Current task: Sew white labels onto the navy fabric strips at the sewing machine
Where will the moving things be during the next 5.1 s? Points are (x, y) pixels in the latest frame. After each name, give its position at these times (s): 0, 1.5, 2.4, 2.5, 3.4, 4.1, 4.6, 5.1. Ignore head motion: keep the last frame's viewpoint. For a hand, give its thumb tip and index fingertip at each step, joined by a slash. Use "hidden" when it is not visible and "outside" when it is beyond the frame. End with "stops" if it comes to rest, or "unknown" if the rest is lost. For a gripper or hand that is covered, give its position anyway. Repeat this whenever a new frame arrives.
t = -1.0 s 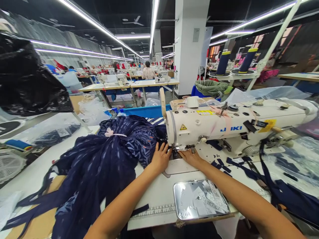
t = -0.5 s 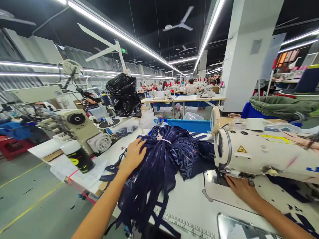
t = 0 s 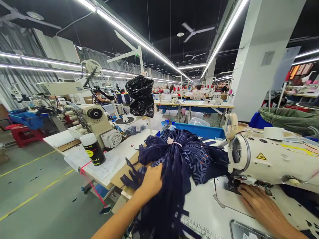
tied bundle of navy fabric strips: (174, 166) (186, 173) (189, 166) (188, 163) (184, 164) (187, 157) stops
single navy fabric strip: hidden hidden hidden hidden hidden (230, 214) (249, 193) (237, 192)
left hand: (161, 175)/(163, 167) (180, 195)/(177, 170) (202, 182)/(192, 164) (202, 181)/(194, 162) (193, 170)/(196, 168) (220, 195)/(221, 202) (246, 193)/(245, 199) (242, 198)/(245, 193)
right hand: (241, 196)/(236, 193) (194, 154)/(193, 156) (199, 149)/(198, 152) (199, 150)/(199, 152) unknown

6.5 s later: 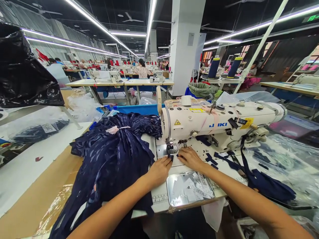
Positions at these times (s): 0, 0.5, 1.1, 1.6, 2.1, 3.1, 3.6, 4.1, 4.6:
small navy fabric tab: (178, 155) (178, 155) (178, 155) (172, 153) (170, 151) (169, 150) (170, 151) stops
left hand: (166, 170)/(173, 163) (165, 170)/(172, 163) (165, 169)/(172, 163) (166, 170)/(172, 163) (169, 168)/(171, 166) (172, 168)/(172, 166) stops

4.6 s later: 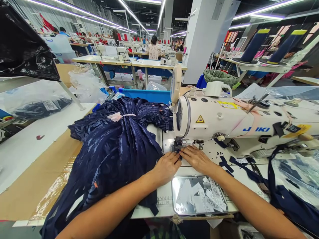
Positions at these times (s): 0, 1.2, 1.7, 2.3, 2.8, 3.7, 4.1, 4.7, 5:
single navy fabric strip: (178, 154) (178, 148) (178, 146) (176, 146) (177, 146) (177, 146) (176, 146) (172, 142) (174, 144)
left hand: (178, 165)/(180, 161) (177, 157)/(180, 153) (177, 157)/(182, 153) (170, 153)/(177, 150) (169, 157)/(178, 151) (167, 156)/(175, 151) (166, 152)/(175, 149) (166, 147)/(168, 145) (166, 146)/(172, 142)
right hand: (185, 157)/(179, 155) (188, 151)/(178, 146) (186, 149)/(178, 144) (182, 152)/(177, 149) (184, 152)/(177, 151) (182, 153)/(177, 151) (181, 153)/(176, 148) (180, 143)/(179, 146) (182, 145)/(179, 146)

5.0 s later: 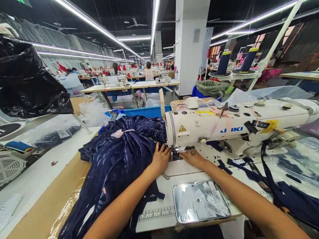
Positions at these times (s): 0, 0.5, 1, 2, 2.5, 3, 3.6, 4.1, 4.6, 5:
single navy fabric strip: hidden hidden hidden (167, 176) (175, 172) (176, 157) (177, 164) (178, 162) (177, 163) (176, 158)
left hand: (166, 156)/(171, 152) (166, 155)/(171, 153) (167, 154)/(172, 153) (151, 174)/(154, 181) (169, 171)/(167, 177) (171, 167)/(177, 169) (173, 174)/(179, 172) (172, 174)/(177, 174) (173, 173)/(177, 172) (175, 168)/(178, 166)
right hand: (180, 154)/(178, 155) (180, 155)/(179, 155) (180, 156)/(178, 155) (195, 162)/(194, 162) (213, 160)/(214, 164) (187, 160)/(186, 162) (184, 158)/(184, 159) (181, 160)/(180, 163) (181, 164)/(180, 167) (184, 160)/(178, 160)

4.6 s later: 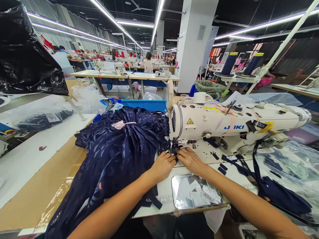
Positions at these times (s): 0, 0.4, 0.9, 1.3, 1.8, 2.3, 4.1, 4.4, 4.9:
single navy fabric strip: (175, 155) (175, 151) (175, 150) (175, 149) stops
left hand: (171, 164)/(175, 164) (173, 160)/(176, 159) (174, 158)/(176, 156) (174, 156)/(176, 155) (170, 159)/(176, 156) (167, 157)/(174, 153) (164, 150)/(167, 148) (164, 149)/(170, 145) (165, 147)/(170, 146)
right hand: (180, 157)/(178, 160) (182, 153)/(176, 153) (184, 153)/(175, 151) (185, 151)/(175, 149) (181, 152)/(176, 149) (180, 154)/(174, 153) (178, 145)/(175, 148) (180, 147)/(176, 148) (177, 148)/(176, 149)

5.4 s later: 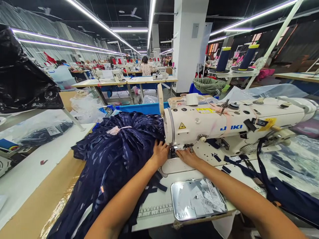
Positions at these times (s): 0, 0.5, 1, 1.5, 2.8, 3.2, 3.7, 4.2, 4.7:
tied bundle of navy fabric strips: (118, 154) (114, 156) (109, 159) (107, 169) (114, 160) stops
single navy fabric strip: hidden hidden hidden (164, 201) (173, 160) stops
left hand: (166, 151)/(170, 149) (134, 155)/(142, 148) (146, 170)/(145, 173) (167, 204)/(162, 207) (172, 171)/(178, 167) (171, 173)/(178, 169) (171, 174)/(176, 171) (170, 172)/(175, 172) (170, 171)/(176, 169)
right hand: (177, 153)/(177, 153) (177, 153)/(175, 153) (162, 169)/(157, 166) (142, 141)/(140, 139) (185, 159)/(179, 159) (184, 164)/(183, 164) (178, 157)/(177, 159) (177, 156)/(177, 159) (181, 160)/(175, 159)

